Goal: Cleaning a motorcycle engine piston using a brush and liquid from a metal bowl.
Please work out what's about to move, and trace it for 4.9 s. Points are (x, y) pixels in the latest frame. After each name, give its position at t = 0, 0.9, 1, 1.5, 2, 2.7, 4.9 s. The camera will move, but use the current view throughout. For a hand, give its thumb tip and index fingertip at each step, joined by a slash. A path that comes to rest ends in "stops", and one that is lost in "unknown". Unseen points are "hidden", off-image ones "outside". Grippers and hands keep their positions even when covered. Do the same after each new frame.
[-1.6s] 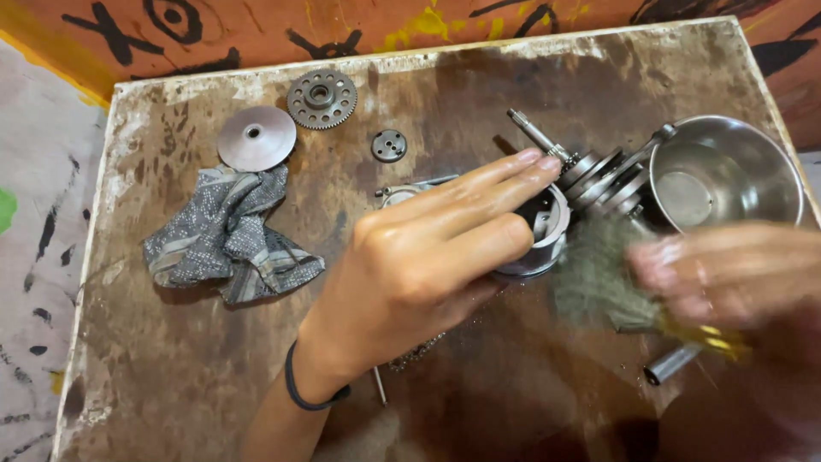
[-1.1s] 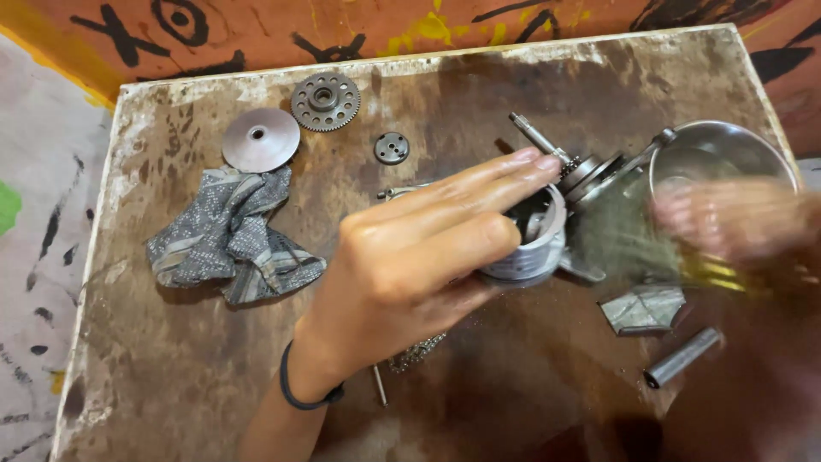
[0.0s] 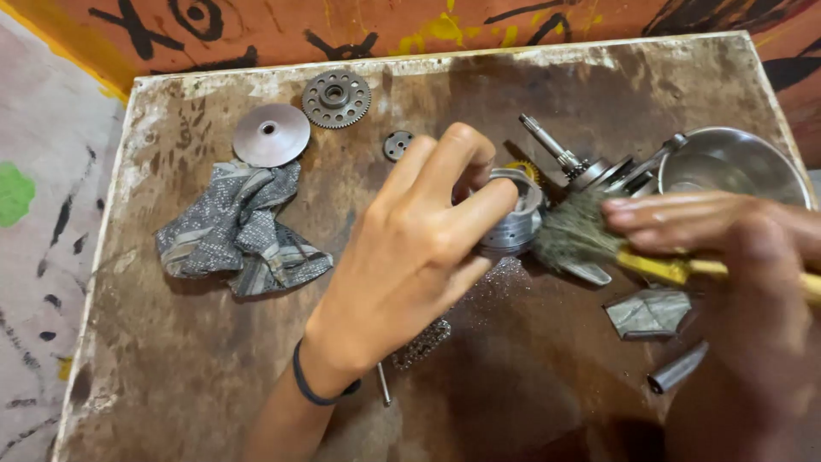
silver engine piston: (511, 216) (549, 233) (550, 247) (516, 195) (517, 159) (501, 184) (417, 153)
yellow-handled paintbrush: (654, 264) (712, 221) (748, 271) (695, 236) (681, 248) (591, 301) hidden
left hand: (477, 252)/(494, 210) (530, 277)/(534, 228) (526, 290)/(534, 240) (533, 256)/(522, 157) (538, 217)/(523, 83) (549, 226)/(512, 87) (347, 72)/(454, 132)
right hand: (760, 229)/(655, 256) (788, 273)/(756, 264) (786, 262)/(752, 253) (798, 193)/(699, 246) (810, 216)/(698, 245) (626, 276)/(593, 256) unknown

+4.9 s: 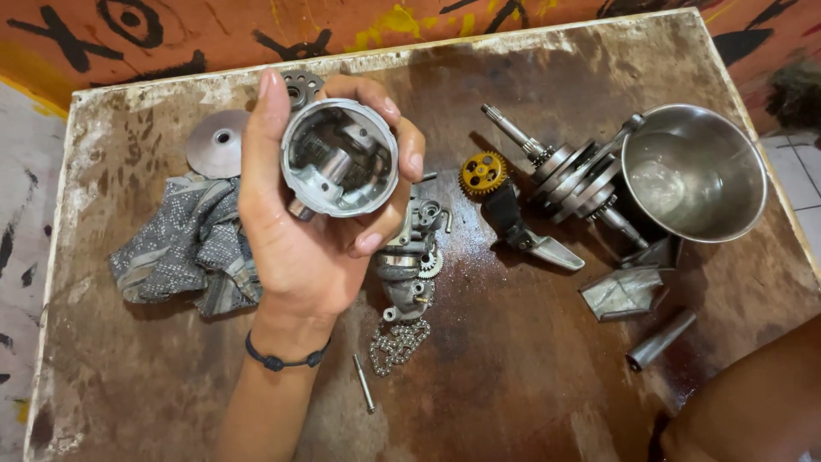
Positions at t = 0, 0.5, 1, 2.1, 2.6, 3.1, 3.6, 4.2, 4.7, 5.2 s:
silver engine piston: (339, 159) (333, 150) (455, 196) (434, 202) (426, 205) (430, 221) (423, 209) (389, 200) (418, 217) (427, 232)
yellow-handled paintbrush: hidden (742, 162) (572, 278) (555, 274) (554, 260) (493, 293) (506, 263) (486, 307) (529, 289) (545, 271)
left hand: (251, 80)/(374, 135) (244, 71)/(374, 118) (407, 126)/(473, 175) (399, 134)/(459, 191) (387, 126)/(450, 185) (397, 146)/(447, 209) (384, 168)/(429, 181) (368, 130)/(412, 185) (378, 142)/(447, 207) (390, 161)/(451, 213)

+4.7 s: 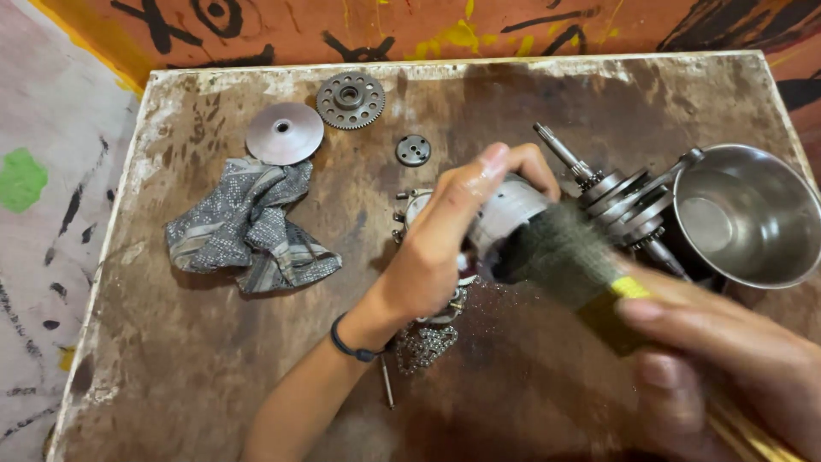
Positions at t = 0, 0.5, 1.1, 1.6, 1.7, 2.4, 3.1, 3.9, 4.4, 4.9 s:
silver engine piston: (508, 225) (518, 240) (517, 217) (506, 202) (518, 211) (512, 215) (517, 226) (547, 267) (540, 248) (546, 237)
yellow-handled paintbrush: (618, 308) (624, 294) (612, 274) (632, 270) (604, 243) (623, 253) (628, 279) (659, 271) (637, 303) (613, 279)
left hand: (485, 148)/(534, 219) (500, 168)/(537, 225) (483, 162)/(529, 210) (482, 143)/(505, 183) (492, 147)/(516, 190) (487, 155)/(513, 202) (495, 155)/(541, 212) (531, 195)/(588, 212) (526, 171)/(554, 243) (519, 182)/(543, 219)
right hand: (638, 337)/(640, 297) (626, 363)/(606, 321) (611, 325)/(622, 301) (696, 280)/(700, 238) (624, 274)/(628, 242) (619, 315)/(609, 280) (639, 325)/(656, 308) (646, 330)/(620, 289) (667, 324)/(644, 298) (656, 286)/(658, 257)

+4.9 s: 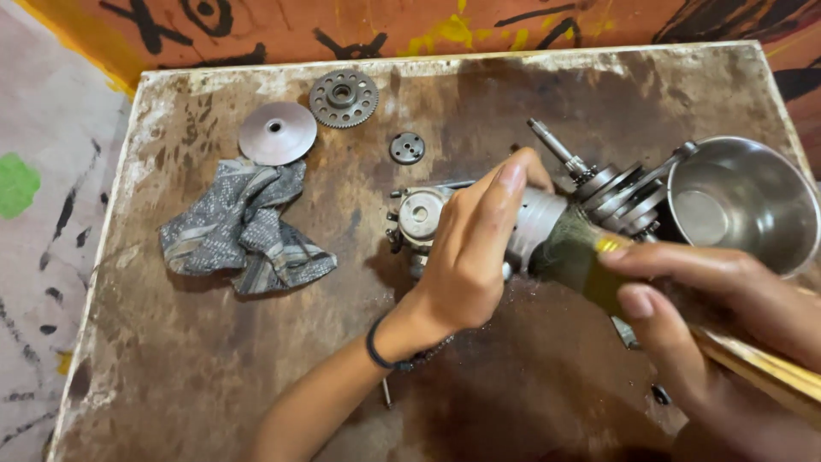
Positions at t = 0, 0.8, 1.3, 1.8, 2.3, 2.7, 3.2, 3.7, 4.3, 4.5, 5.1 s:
silver engine piston: (539, 228) (524, 223) (502, 214) (543, 273) (521, 299) (507, 225) (535, 231) (565, 244) (543, 241) (522, 233) (552, 253)
yellow-handled paintbrush: (607, 269) (596, 278) (591, 303) (623, 288) (625, 327) (611, 309) (616, 286) (621, 264) (635, 315) (644, 272) (613, 275)
left hand: (510, 172)/(535, 210) (505, 171)/(519, 188) (482, 151)/(515, 188) (535, 252)/(540, 225) (485, 271)/(541, 247) (477, 153)/(541, 223) (525, 163)/(561, 221) (544, 215)/(550, 195) (519, 171)/(550, 229) (503, 156)/(539, 225) (528, 185)/(543, 216)
right hand: (651, 277)/(652, 247) (646, 261)/(619, 235) (637, 287)/(608, 252) (632, 254)/(599, 248) (642, 278)/(608, 276) (710, 301)/(692, 283) (692, 268)/(671, 232) (645, 260)/(623, 232) (688, 315)/(663, 290) (692, 283)/(687, 256) (629, 308)/(617, 268)

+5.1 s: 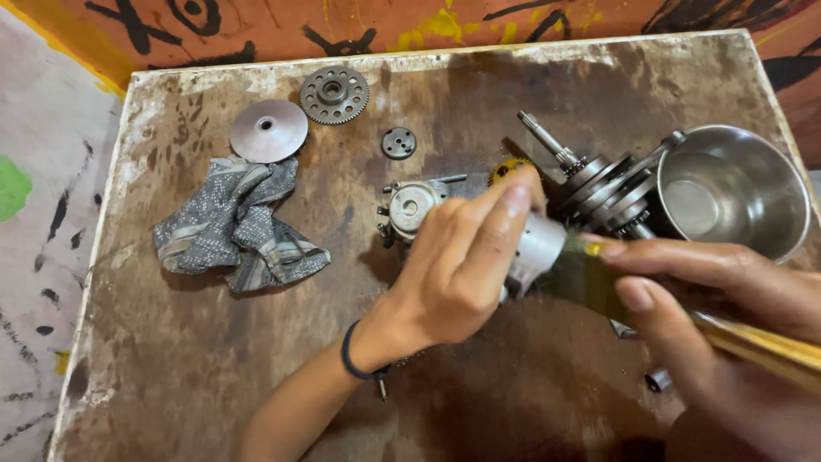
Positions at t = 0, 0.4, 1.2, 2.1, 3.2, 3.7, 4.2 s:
silver engine piston: (535, 252) (500, 229) (482, 216) (479, 210) (466, 205) (497, 226) (480, 222)
yellow-handled paintbrush: (597, 272) (558, 262) (585, 256) (569, 259) (567, 289) (559, 251) (631, 296)
left hand: (508, 183)/(527, 214) (473, 162)/(504, 207) (450, 151)/(489, 194) (454, 148)/(491, 197) (439, 133)/(489, 188) (465, 161)/(500, 187) (464, 145)/(508, 219)
right hand: (613, 305)/(600, 265) (587, 271)/(595, 246) (620, 268)/(618, 237) (605, 269)/(601, 244) (537, 365)/(523, 326) (566, 294)/(556, 265) (652, 340)/(645, 312)

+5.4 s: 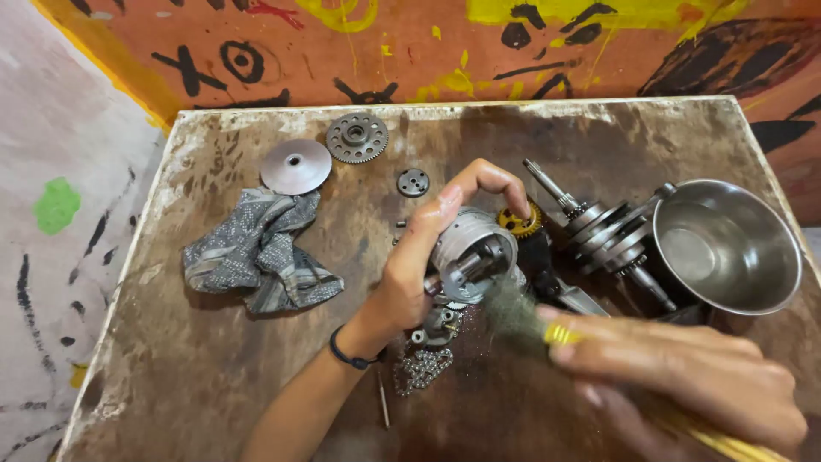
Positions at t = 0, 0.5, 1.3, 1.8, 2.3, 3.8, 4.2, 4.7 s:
silver engine piston: (473, 254) (483, 270) (496, 254) (523, 278) (529, 301) (511, 268) (505, 260) (496, 250)
yellow-handled paintbrush: (559, 339) (558, 322) (555, 295) (608, 284) (620, 296) (588, 319) (556, 296) (569, 300)
left hand: (450, 189)/(512, 213) (472, 206)/(510, 241) (477, 198)/(525, 232) (502, 219)/(548, 254) (518, 233)/(561, 288) (492, 212)/(522, 244) (486, 210)/(510, 227) (472, 189)/(514, 234)

